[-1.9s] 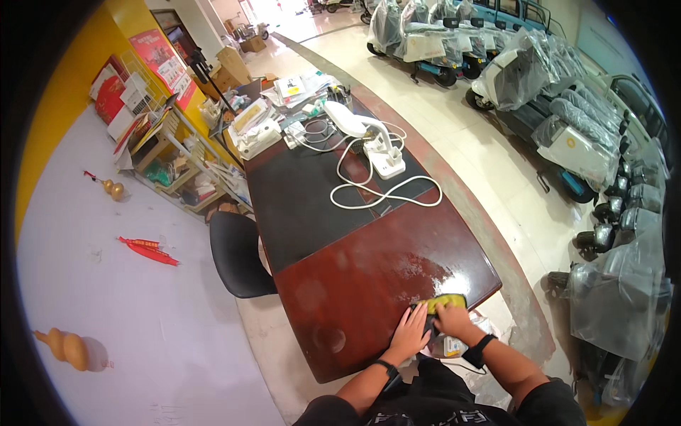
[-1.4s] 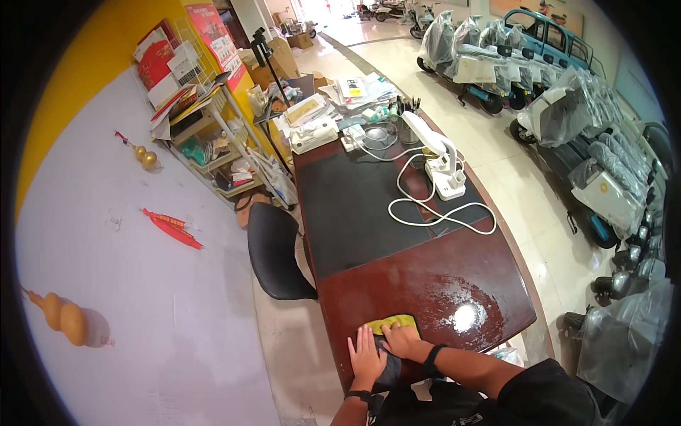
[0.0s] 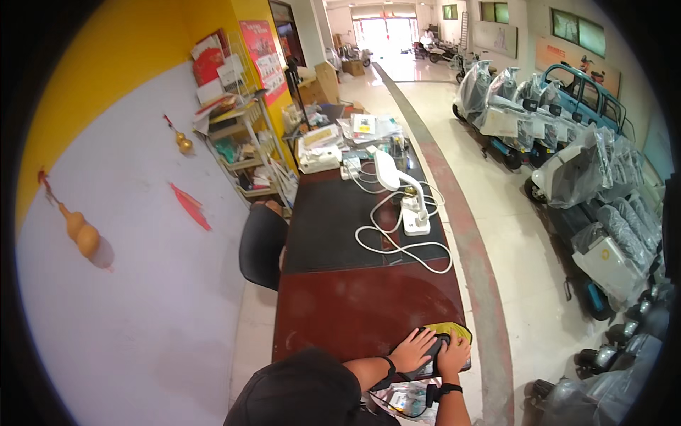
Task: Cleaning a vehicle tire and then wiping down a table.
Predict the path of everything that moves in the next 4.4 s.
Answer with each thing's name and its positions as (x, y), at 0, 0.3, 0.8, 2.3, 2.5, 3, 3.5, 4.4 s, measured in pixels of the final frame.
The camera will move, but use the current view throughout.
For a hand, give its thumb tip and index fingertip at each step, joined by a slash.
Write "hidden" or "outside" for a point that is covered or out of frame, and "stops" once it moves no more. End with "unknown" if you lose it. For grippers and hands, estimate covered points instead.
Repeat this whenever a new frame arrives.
yellow and gray cleaning cloth: (443, 342) (432, 342) (400, 333) (319, 301) (317, 294) (306, 297) (304, 292) (336, 213)
left hand: (430, 356)/(436, 336) (408, 379)/(420, 363) (392, 389)/(397, 369) (294, 336)/(300, 318) (291, 327)/(297, 312) (279, 304)/(291, 297) (286, 293)/(299, 286) (308, 232)/(318, 224)
right hand: (445, 342)/(455, 330) (443, 341)/(452, 328) (398, 337)/(408, 318) (313, 312)/(331, 296) (310, 306)/(328, 292) (295, 304)/(315, 302) (293, 291)/(306, 299) (331, 215)/(346, 205)

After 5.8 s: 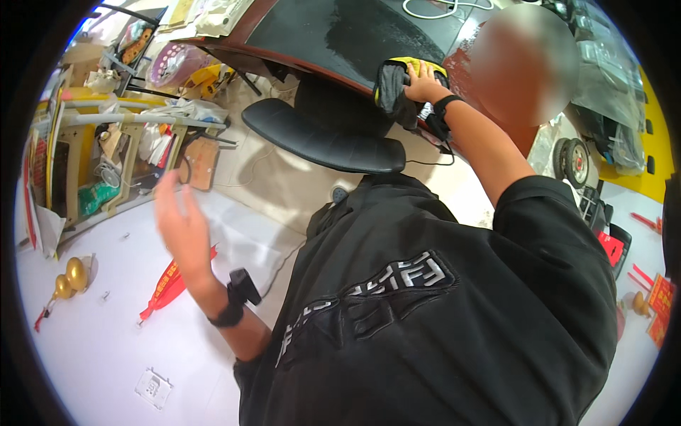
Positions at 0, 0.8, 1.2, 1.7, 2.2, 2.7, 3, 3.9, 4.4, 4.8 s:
yellow and gray cleaning cloth: (400, 83) (390, 80) (398, 85) (396, 81) (414, 77) (324, 35) (286, 13) (329, 48) (400, 66) (355, 20)
left hand: (189, 190)/(183, 168) (437, 160)/(475, 150) (378, 134)/(378, 106) (385, 116)/(387, 94) (395, 114)/(399, 91) (324, 61)/(309, 46) (296, 36)/(277, 26) (341, 79)/(330, 62) (398, 105)/(399, 82) (357, 58)/(353, 37)
right hand: (402, 85)/(408, 62) (393, 86)/(400, 63) (390, 92)/(403, 70) (474, 64)/(465, 56) (407, 93)/(427, 76) (321, 46)/(341, 23) (283, 24)/(297, 1) (333, 62)/(329, 44) (401, 80)/(407, 59) (352, 37)/(355, 15)

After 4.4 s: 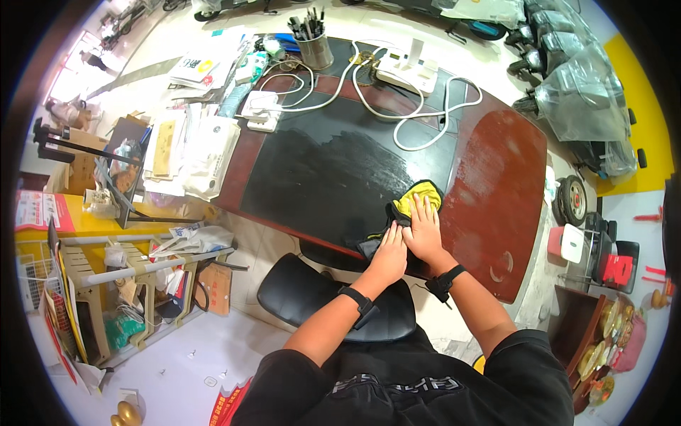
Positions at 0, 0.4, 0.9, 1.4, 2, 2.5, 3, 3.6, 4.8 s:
yellow and gray cleaning cloth: (404, 210) (352, 161) (305, 137) (304, 134) (302, 132) (329, 139) (344, 155) (293, 149) (292, 214)
left hand: (406, 256)/(404, 230) (360, 212)/(353, 187) (341, 179)/(322, 155) (337, 180)/(321, 154) (344, 172)/(322, 146) (350, 174)/(331, 154) (365, 190)/(345, 166) (297, 192)/(289, 172) (286, 251)/(287, 241)
right hand: (407, 227)/(410, 200) (352, 182)/(351, 152) (313, 149)/(304, 123) (313, 145)/(302, 119) (310, 138)/(301, 115) (332, 151)/(334, 127) (347, 165)/(353, 139) (288, 174)/(295, 138) (302, 213)/(294, 199)

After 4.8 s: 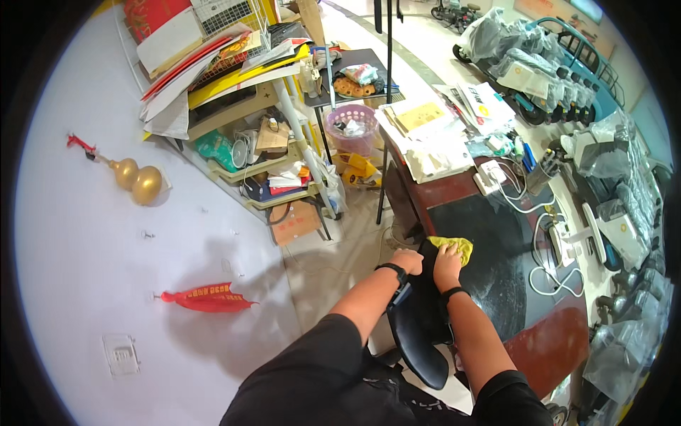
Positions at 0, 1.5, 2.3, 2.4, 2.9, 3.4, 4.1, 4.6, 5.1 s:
yellow and gray cleaning cloth: (442, 250) (453, 363) outside outside (396, 423) (414, 401) (415, 386) (399, 405) (388, 412)
black office chair: (415, 335) (415, 335) (409, 331) (403, 330) (403, 334) (400, 334) (401, 332) (384, 341) (366, 354)
left hand: (417, 265)/(419, 260) (374, 288)/(371, 270) (401, 307)/(400, 303) (397, 307)/(396, 303) (394, 312)/(394, 308) (396, 318)/(396, 315) (391, 289)/(379, 283) (367, 302)/(369, 300) (327, 301)/(323, 300)
right hand: (445, 257)/(449, 244) (466, 368)/(468, 357) outside outside outside (435, 403)/(428, 401) (443, 377)/(430, 376) (415, 386)/(405, 388) (392, 387)/(385, 390)

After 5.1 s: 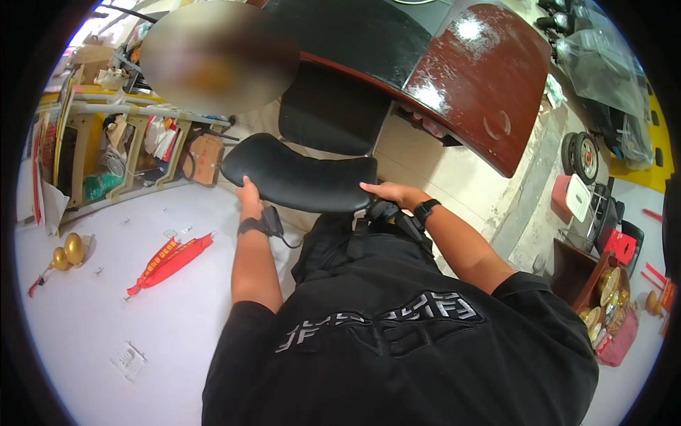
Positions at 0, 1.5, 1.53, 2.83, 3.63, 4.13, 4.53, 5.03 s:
yellow and gray cleaning cloth: (388, 216) (526, 228) (526, 227) (589, 138) (570, 82) (564, 71) (568, 76) (575, 96)
black office chair: (301, 178) (374, 134) stops
bundle of plastic packages: hidden (535, 90) (535, 90) (535, 90) (543, 93) (551, 96) stops
left hand: (247, 176)/(248, 179) (388, 192)/(383, 188) (393, 190)/(388, 187) (541, 161)/(538, 162) (538, 109)/(522, 114) (549, 119)/(541, 132) (572, 130)/(571, 132) (572, 113)/(558, 109)
right hand: (360, 187)/(367, 199) (537, 219)/(530, 219) (538, 218)/(531, 219) (592, 134)/(589, 132) (570, 75)/(567, 79) (559, 63)/(558, 69) (561, 68)/(560, 72) (575, 94)/(573, 95)

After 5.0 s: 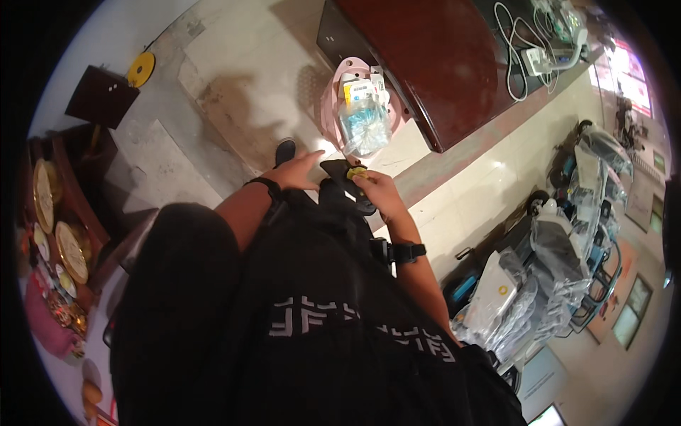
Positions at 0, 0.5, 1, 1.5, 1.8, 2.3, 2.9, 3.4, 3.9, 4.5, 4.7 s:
yellow and gray cleaning cloth: (349, 181) (337, 156) (287, 118) (301, 136) (299, 116) (320, 125) (318, 120) (323, 124) (312, 103) (338, 52) (339, 54)
bundle of plastic packages: (363, 115) (363, 115) (363, 115) (359, 104) (353, 105) (352, 107) (349, 107) (357, 105) stops
left hand: (314, 186)/(326, 149) (318, 160)/(323, 140) (306, 124)/(300, 126) (357, 118)/(328, 91) (348, 119)/(330, 88) (344, 111)/(336, 103) (336, 112)/(326, 104) (344, 113)/(332, 94) (313, 87)/(313, 83) (353, 70)/(362, 66) (333, 65)/(340, 58)
right hand: (354, 177)/(350, 178) (356, 151)/(353, 144) (378, 141)/(407, 137) (365, 121)/(385, 105) (348, 119)/(366, 108) (343, 120)/(377, 105) (344, 115)/(368, 98) (357, 114)/(383, 102) (372, 120)/(393, 111) (368, 119)/(391, 112) (367, 119)/(388, 111)

